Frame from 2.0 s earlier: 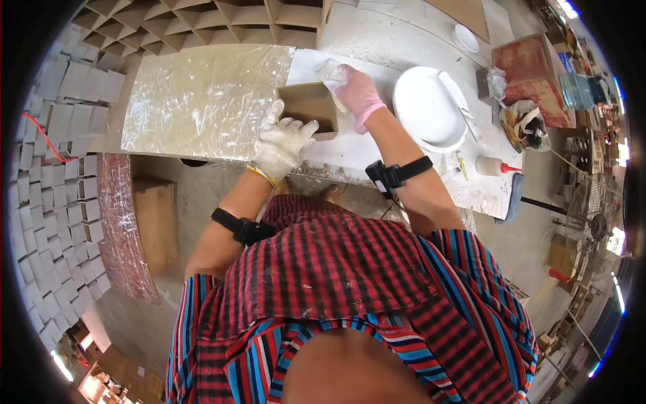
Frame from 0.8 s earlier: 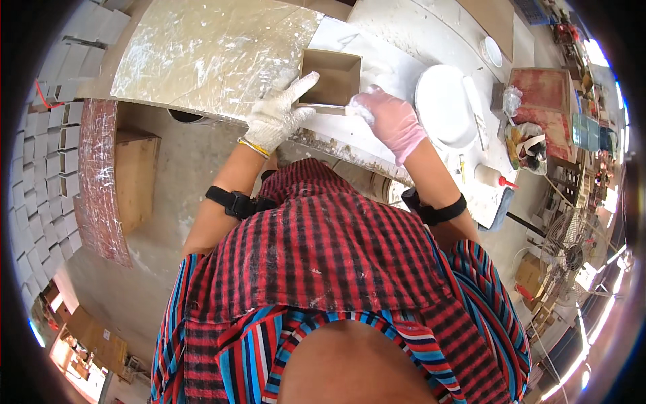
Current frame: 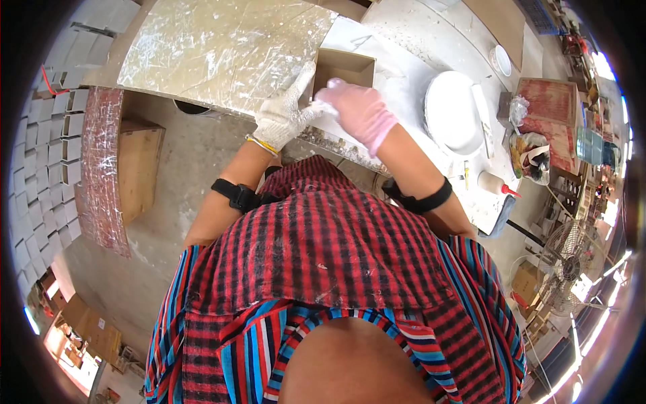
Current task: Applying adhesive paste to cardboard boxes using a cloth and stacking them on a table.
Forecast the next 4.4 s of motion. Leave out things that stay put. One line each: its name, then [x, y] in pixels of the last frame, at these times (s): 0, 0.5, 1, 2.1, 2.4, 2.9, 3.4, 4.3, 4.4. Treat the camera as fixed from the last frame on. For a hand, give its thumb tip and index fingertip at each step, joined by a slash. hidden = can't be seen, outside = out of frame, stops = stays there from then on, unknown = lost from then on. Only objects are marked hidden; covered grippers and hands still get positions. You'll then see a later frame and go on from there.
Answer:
open cardboard box: [343, 77] [340, 86] [341, 99] [352, 95] [355, 95] [359, 98] [361, 100] [375, 114] [372, 114]
paste-soaked yellowish cloth: [323, 106] [339, 82] [321, 74] [333, 53] [369, 49] [381, 61] [392, 67] [430, 142] [426, 141]
left hand: [318, 108]/[309, 68] [359, 150]/[367, 123] [314, 104]/[341, 101] [363, 144]/[373, 112] [360, 150]/[374, 116] [363, 151]/[377, 117] [362, 153]/[376, 119] [362, 93]/[365, 90] [357, 90]/[362, 89]
right hand: [339, 102]/[328, 99] [346, 90]/[332, 78] [329, 84]/[316, 72] [340, 58]/[338, 41] [369, 63]/[358, 46] [396, 69]/[385, 53] [407, 82]/[399, 65] [439, 144]/[432, 126] [436, 143]/[429, 124]

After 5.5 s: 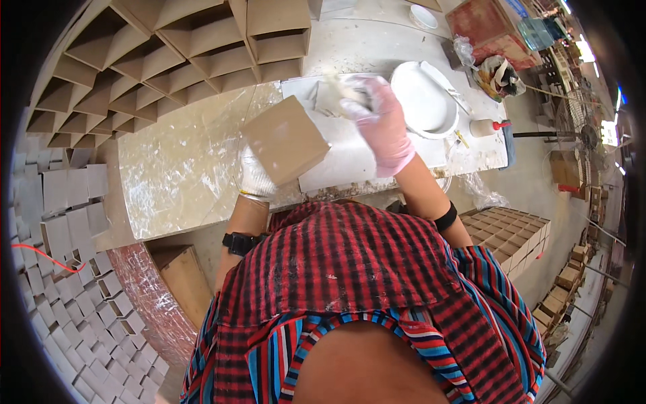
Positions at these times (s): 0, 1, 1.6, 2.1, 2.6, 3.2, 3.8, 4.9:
open cardboard box: [285, 139] [296, 112] [299, 92] [295, 90] [286, 67] [289, 57] [325, 112] [334, 120]
paste-soaked yellowish cloth: [336, 94] [324, 91] [348, 75] [384, 43] [323, 59] [292, 114] [304, 93] [356, 83]
left hand: [261, 136]/[279, 124] [269, 107]/[290, 95] [276, 87]/[294, 71] [247, 81]/[277, 57] [253, 73]/[282, 46] [280, 60]/[296, 45] [326, 110]/[323, 77] [292, 97]/[315, 92]
right hand: [347, 107]/[348, 89] [311, 104]/[323, 84] [327, 88]/[341, 71] [359, 50]/[362, 40] [312, 72]/[309, 58] [307, 118]/[307, 79] [298, 135]/[293, 103] [356, 102]/[356, 74]

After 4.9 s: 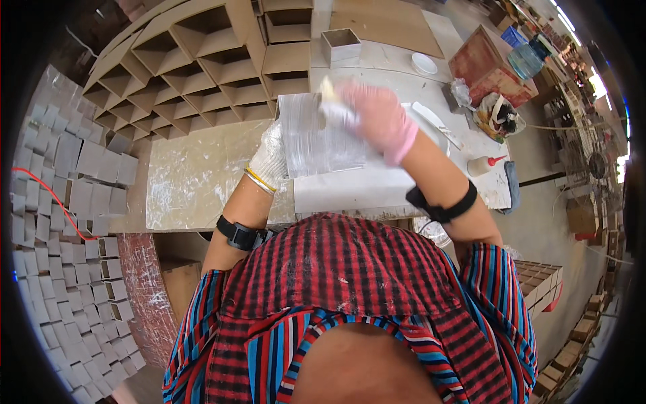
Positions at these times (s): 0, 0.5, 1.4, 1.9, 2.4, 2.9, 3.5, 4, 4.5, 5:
open cardboard box: [321, 134] [325, 142] [316, 128] [320, 136] [309, 138] [323, 143] [317, 145] [305, 129] [299, 115] [298, 98]
paste-soaked yellowish cloth: [331, 99] [354, 70] [298, 153] [274, 135] [318, 134] [312, 103] [358, 62] [371, 98] [337, 87] [304, 113]
left hand: [289, 112]/[308, 111] [294, 118]/[314, 117] [294, 114]/[314, 115] [297, 115]/[314, 117] [284, 115]/[304, 112] [295, 116]/[313, 114] [282, 123]/[304, 121] [271, 126]/[289, 115] [278, 105]/[297, 93] [278, 94]/[290, 84]
right hand: [330, 112]/[332, 93] [344, 92]/[350, 71] [308, 141]/[295, 120] [288, 141]/[273, 116] [317, 137]/[319, 119] [321, 110]/[314, 90] [355, 79]/[352, 60] [377, 79]/[357, 86] [320, 102]/[335, 93] [308, 117]/[316, 104]

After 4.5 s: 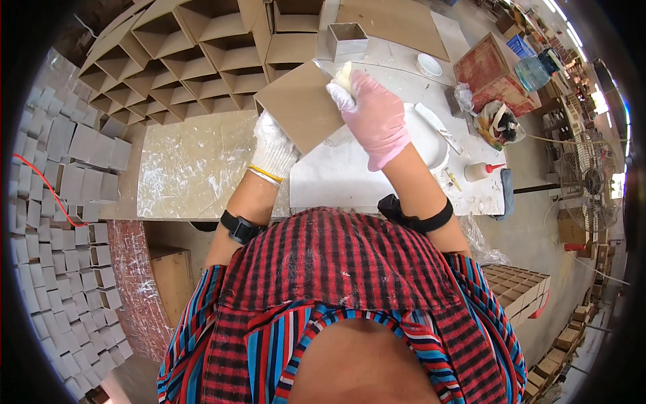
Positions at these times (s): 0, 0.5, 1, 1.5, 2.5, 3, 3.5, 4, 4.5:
open cardboard box: [301, 107] [301, 90] [314, 101] [316, 109] [324, 123] [326, 127] [327, 132] [329, 132] [320, 131]
paste-soaked yellowish cloth: [343, 82] [307, 106] [360, 76] [353, 63] [328, 55] [303, 79] [288, 78] [296, 62] [295, 90]
left hand: [279, 96]/[300, 85] [280, 84]/[294, 75] [283, 85]/[307, 76] [286, 89]/[310, 86] [291, 101]/[310, 99] [318, 114]/[325, 100] [317, 123]/[326, 108] [304, 107]/[320, 106] [295, 105]/[313, 106]
right hand: [325, 96]/[340, 88] [311, 111]/[320, 98] [350, 84]/[362, 74] [343, 83]/[351, 70] [322, 72]/[333, 58] [303, 95]/[308, 75] [286, 84]/[300, 72] [287, 89]/[300, 71] [293, 114]/[294, 89]

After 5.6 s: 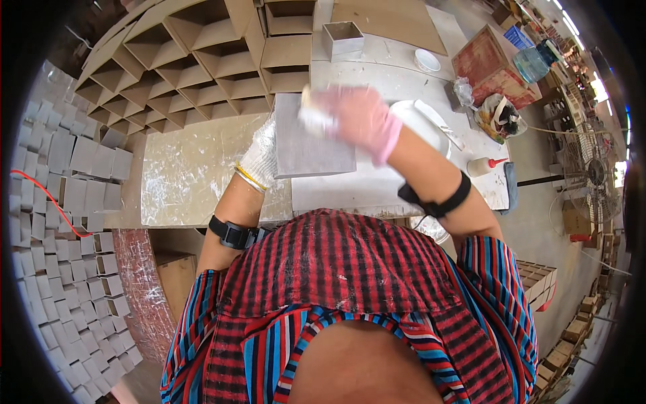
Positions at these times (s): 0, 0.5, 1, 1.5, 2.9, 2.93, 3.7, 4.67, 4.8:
open cardboard box: [314, 135] [309, 130] [293, 120] [290, 104] [302, 121] [308, 125] [308, 125] [307, 116] [322, 123]
paste-soaked yellowish cloth: [311, 108] [347, 82] [327, 88] [326, 92] [336, 92] [335, 79] [292, 84] [278, 101] [289, 67]
left hand: [283, 111]/[304, 110] [272, 124]/[292, 113] [264, 109]/[282, 96] [269, 93]/[282, 80] [264, 103]/[294, 98] [268, 104]/[297, 100] [279, 95]/[306, 93] stops
right hand: [318, 117]/[319, 92] [335, 70]/[327, 75] [319, 92]/[322, 85] [307, 103]/[324, 96] [329, 94]/[340, 83] [331, 86]/[341, 73] [294, 89]/[307, 75] [286, 112]/[288, 84] [284, 96]/[292, 78]

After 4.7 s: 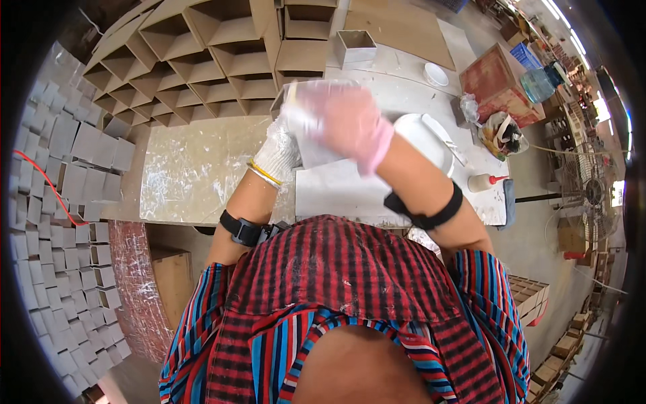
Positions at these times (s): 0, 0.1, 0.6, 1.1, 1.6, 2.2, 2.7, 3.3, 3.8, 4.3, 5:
open cardboard box: [321, 123] [334, 131] [318, 123] [328, 137] [331, 142] [319, 128] [328, 149] [318, 143] [322, 144] [323, 144] [316, 146]
paste-soaked yellowish cloth: [296, 106] [310, 73] [301, 147] [334, 92] [333, 103] [290, 143] [314, 74] [335, 119] [322, 113] [331, 84] [338, 121]
left hand: [295, 99]/[320, 98] [295, 101]/[318, 102] [292, 102]/[324, 105] [294, 104]/[317, 107] [303, 120]/[322, 119] [288, 99]/[317, 105] [295, 106]/[317, 113] [279, 98]/[309, 101] [280, 99]/[310, 102] [278, 103]/[306, 105] [278, 107]/[310, 109]
right hand: [303, 118]/[307, 90] [302, 102]/[311, 84] [305, 139]/[309, 115] [328, 108]/[336, 92] [325, 125]/[330, 106] [298, 140]/[297, 120] [322, 98]/[325, 81] [340, 125]/[333, 101] [321, 127]/[323, 99] [313, 107]/[323, 92] [344, 126]/[341, 101]

